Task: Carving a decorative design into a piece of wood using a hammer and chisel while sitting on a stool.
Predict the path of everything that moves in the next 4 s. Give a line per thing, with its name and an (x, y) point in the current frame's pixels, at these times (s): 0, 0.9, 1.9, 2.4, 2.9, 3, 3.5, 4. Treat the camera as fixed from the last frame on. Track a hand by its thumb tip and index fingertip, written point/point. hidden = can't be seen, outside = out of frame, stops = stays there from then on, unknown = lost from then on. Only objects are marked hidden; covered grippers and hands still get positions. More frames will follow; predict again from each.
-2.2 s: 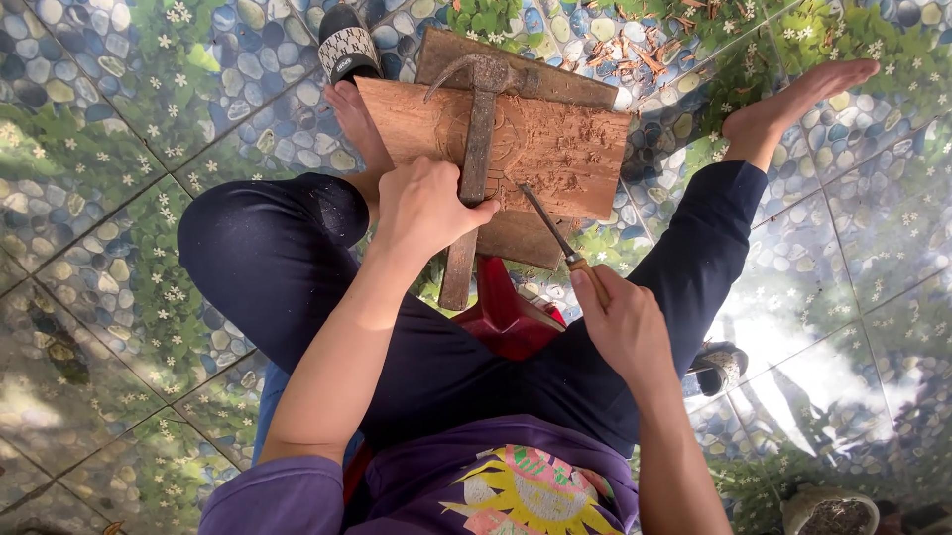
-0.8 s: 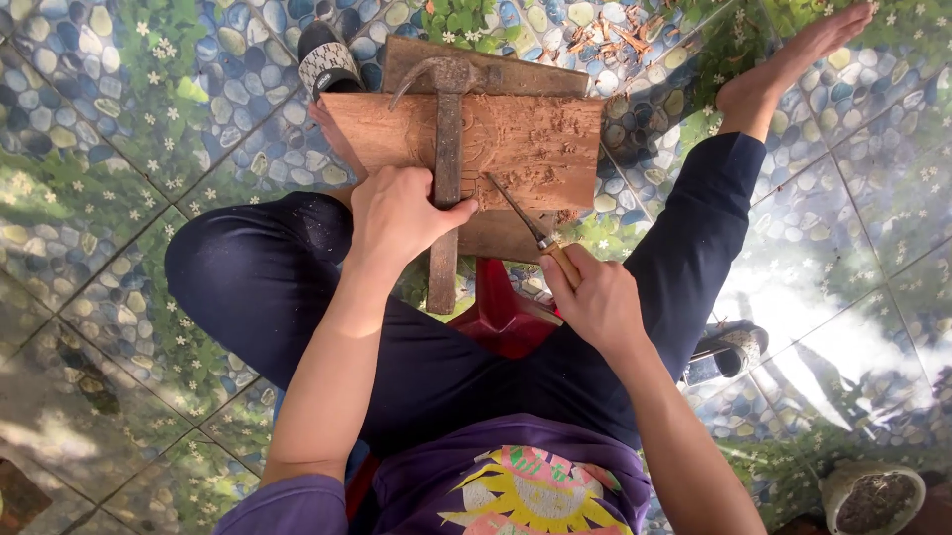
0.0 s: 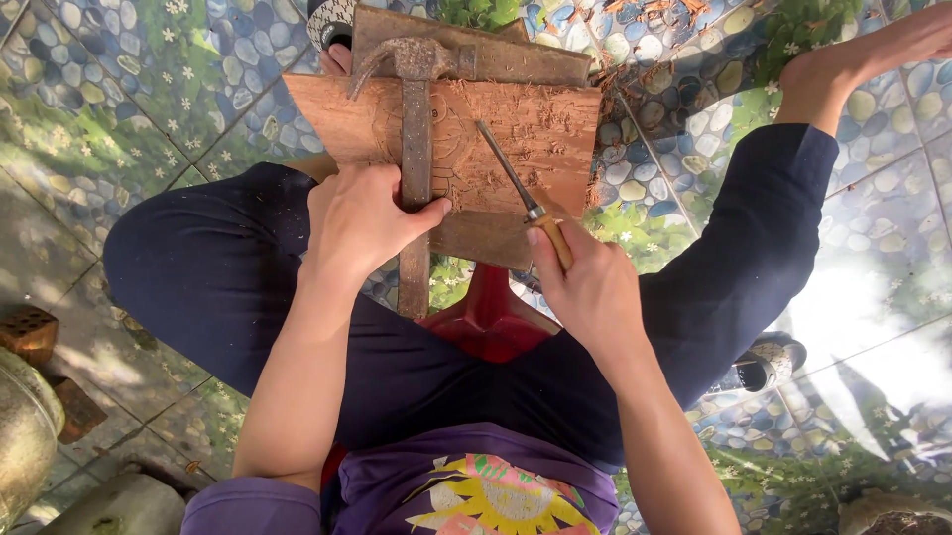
claw hammer: (416, 152) (416, 152) (419, 150) (510, 162) (788, 143) (797, 142) (835, 142) (827, 113)
chisel with orange wooden handle: (535, 211) (529, 214) (344, 203) (323, 174) (358, 176) (345, 154) (461, 49) (494, 31)
left hand: (446, 204)/(392, 222) (448, 184)/(388, 203) (348, 234)/(334, 168) (302, 216)/(348, 144) (400, 205)/(348, 142) (403, 166)/(363, 125) (487, 64)/(469, 23) (527, 43)/outside
right hand: (538, 233)/(561, 268) (530, 237)/(541, 273) (403, 232)/(410, 223) (479, 244)/(497, 232) (699, 204)/(713, 212) (706, 202)/(718, 206) (728, 198)/(734, 199) (722, 161)/(723, 169)

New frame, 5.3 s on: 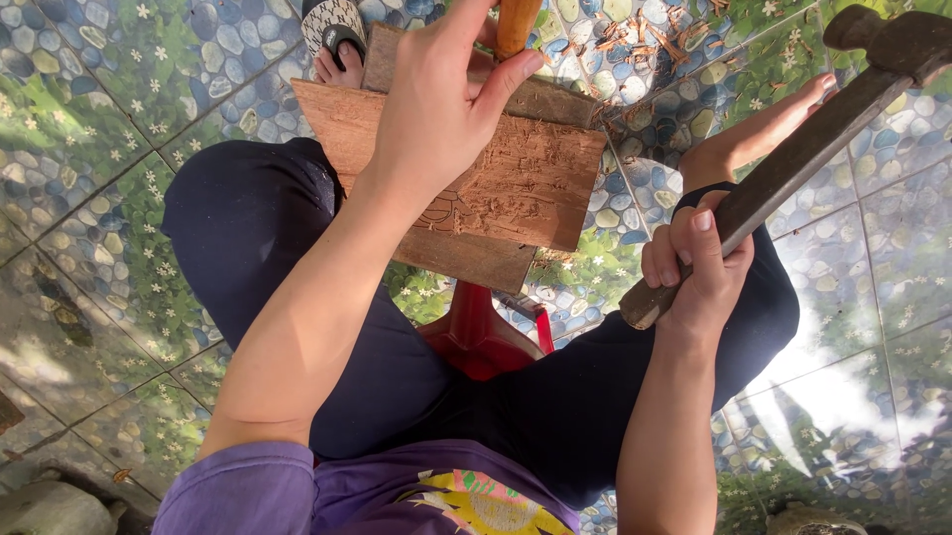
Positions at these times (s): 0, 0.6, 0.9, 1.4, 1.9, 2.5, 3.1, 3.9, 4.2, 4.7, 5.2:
claw hammer: (785, 172) (782, 172) (782, 172) (780, 171) (779, 171) (775, 172) (747, 198) (664, 144) (792, 85) (668, 99) (737, 102)
chisel with orange wooden handle: (509, 48) (503, 40) (502, 41) (503, 46) (503, 45) (502, 47) (510, 45) (512, 42) (507, 52) (526, 53) (532, 66)
left hand: (537, 56)/outside (532, 49)/outside (530, 49)/outside (532, 54)/outside (534, 52)/outside (531, 56)/outside (545, 55)/outside (539, 55)/(504, 53) (536, 63)/(510, 47) (547, 68)/(530, 42) (551, 77)/(537, 49)
right hand: (698, 211)/(696, 226) (694, 212)/(694, 222) (694, 212)/(694, 222) (694, 212)/(691, 220) (694, 212)/(692, 218) (688, 214)/(688, 224) (687, 251)/(658, 257) (614, 203)/(621, 291) (718, 133)/(674, 194) (630, 182)/(637, 252) (686, 184)/(684, 292)

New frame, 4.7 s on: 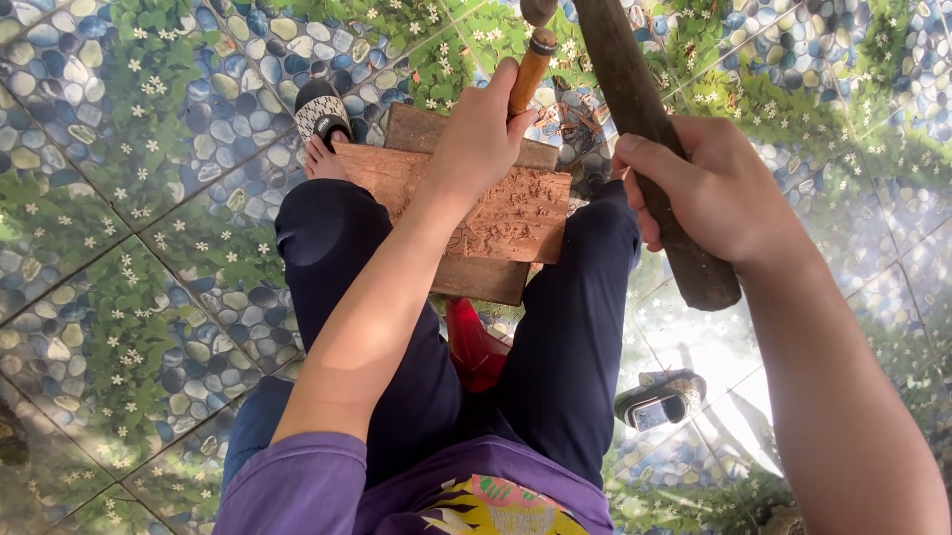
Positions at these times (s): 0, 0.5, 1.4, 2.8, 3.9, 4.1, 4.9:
claw hammer: (634, 97) (670, 92) (689, 145) (643, 245) (789, 237) (658, 192) (686, 203)
chisel with orange wooden handle: (518, 104) (521, 112) (525, 116) (542, 139) (542, 138) (536, 134) (542, 124)
left hand: (532, 113)/(520, 97) (535, 119)/(525, 101) (535, 129)/(526, 114) (562, 153)/(550, 149) (558, 152)/(549, 144) (553, 147)/(536, 156) (558, 138)/(553, 129)
right hand: (620, 148)/(630, 192) (652, 141)/(664, 208) (662, 192)/(657, 251) (629, 262)/(603, 273) (738, 279)/(694, 279) (637, 233)/(625, 272) (675, 234)/(650, 259)

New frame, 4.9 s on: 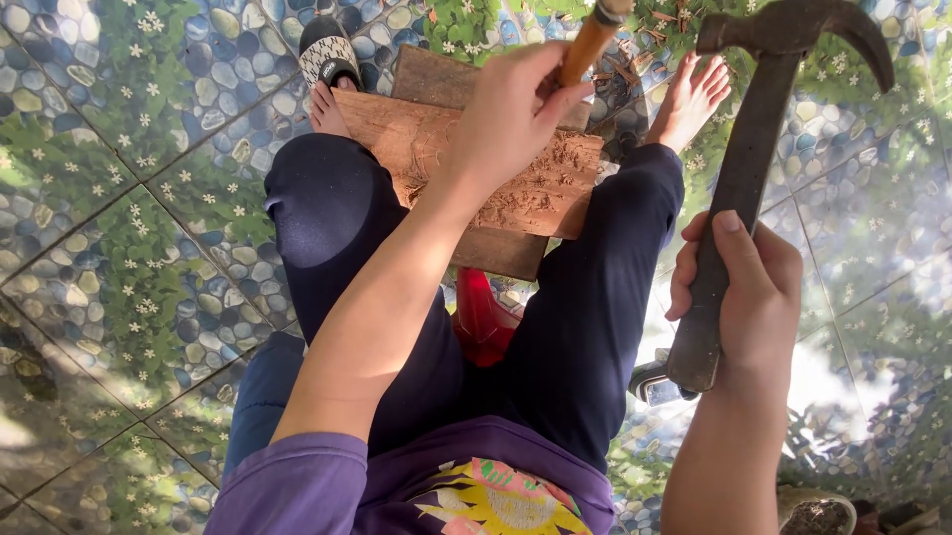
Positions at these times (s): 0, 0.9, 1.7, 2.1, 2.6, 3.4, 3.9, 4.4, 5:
claw hammer: (739, 178) (754, 193) (839, 165) (817, 112) (739, 103) (861, 71) (836, 72) stops
chisel with orange wooden handle: (571, 74) (562, 79) (562, 81) (561, 79) (568, 79) (552, 58) stops
left hand: (588, 93)/(584, 81) (583, 93)/(554, 96) (584, 93)/(558, 98) (579, 90)/(555, 98) (587, 93)/(558, 102) (579, 67)/(563, 73) stops
right hand: (722, 216)/(686, 243) (738, 220)/(702, 247) (798, 229)/(741, 247) (795, 150)/(742, 183) (720, 140)/(704, 193) (835, 109)/(783, 157) (811, 118)/(767, 164) stops

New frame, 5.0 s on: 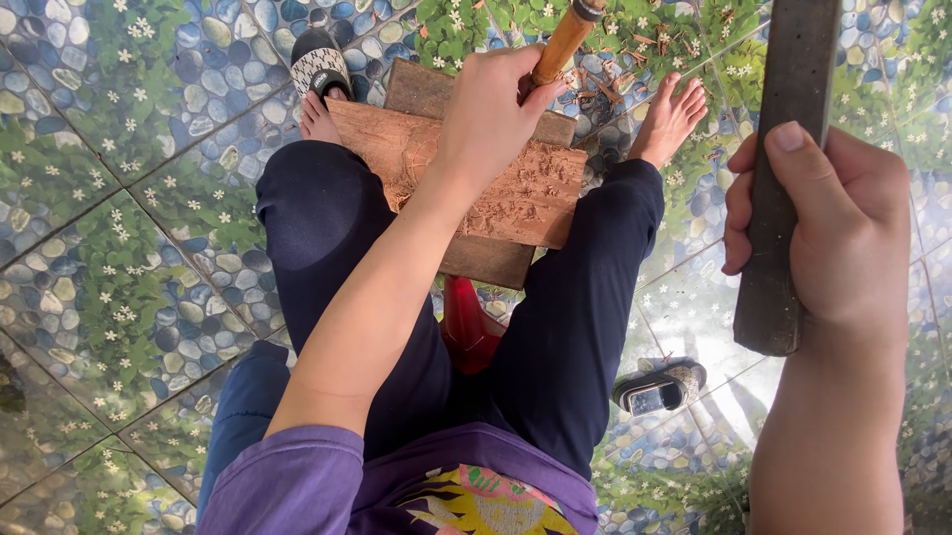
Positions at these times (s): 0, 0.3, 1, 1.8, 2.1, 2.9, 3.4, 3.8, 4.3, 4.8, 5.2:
claw hammer: (797, 89) (681, 111) (792, 129) (640, 243) (640, 245) (649, 249) stops
chisel with orange wooden handle: (543, 74) (524, 69) (540, 75) (523, 66) (516, 42) (552, 88) (550, 86) (540, 96) (563, 127) (560, 146) (559, 154)
left hand: (564, 85)/(548, 92) (549, 81)/(531, 97) (557, 94)/(545, 95) (542, 85)/(536, 78) (535, 52)/(533, 43) (570, 94)/(559, 79) (581, 91)/(574, 70) (568, 95)/(557, 69) (589, 144)/(578, 109) (589, 164)/(576, 136) (589, 175)/(582, 147)
right hand: (775, 130)/(736, 171) (669, 146)/(659, 189) (758, 173)/(696, 195) (611, 258)/(592, 269) (612, 256)/(594, 266) (622, 261)/(603, 270) (629, 272)/(604, 276) (633, 268)/(608, 275) (639, 264)/(611, 271) stops

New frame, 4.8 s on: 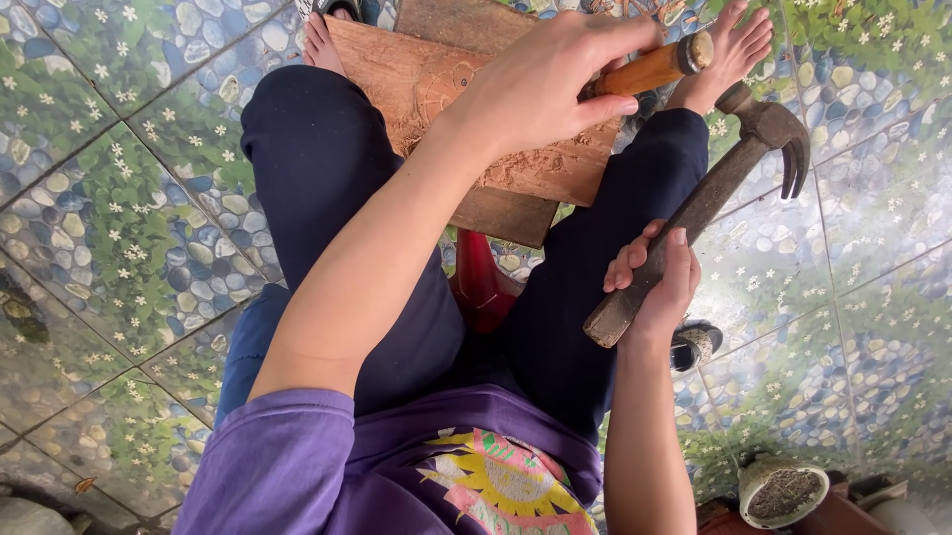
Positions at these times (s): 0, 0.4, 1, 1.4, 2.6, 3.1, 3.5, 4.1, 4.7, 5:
claw hammer: (696, 214) (695, 213) (694, 213) (771, 267) (823, 300) (783, 285) (759, 246) (831, 229) (754, 241) (779, 248)
chisel with orange wooden handle: (601, 86) (599, 96) (598, 93) (604, 106) (606, 107) (609, 89) (610, 90) (606, 88) (609, 75) (608, 75)
left hand: (632, 111)/(622, 75) (632, 124)/(628, 88) (628, 120)/(628, 85) (628, 134)/(634, 96) (625, 135)/(591, 126) (633, 121)/(624, 97) (634, 121)/(624, 86) (632, 117)/(622, 85) (633, 105)/(610, 94) (631, 101)/(598, 96)
right hand: (678, 231)/(644, 237) (678, 232)/(644, 236) (678, 232)/(644, 236) (696, 309)/(665, 302) (761, 335)/(716, 339) (725, 326)/(686, 330) (705, 283)/(672, 300) (771, 269)/(732, 280) (715, 280)/(675, 291) (733, 292)/(690, 298)

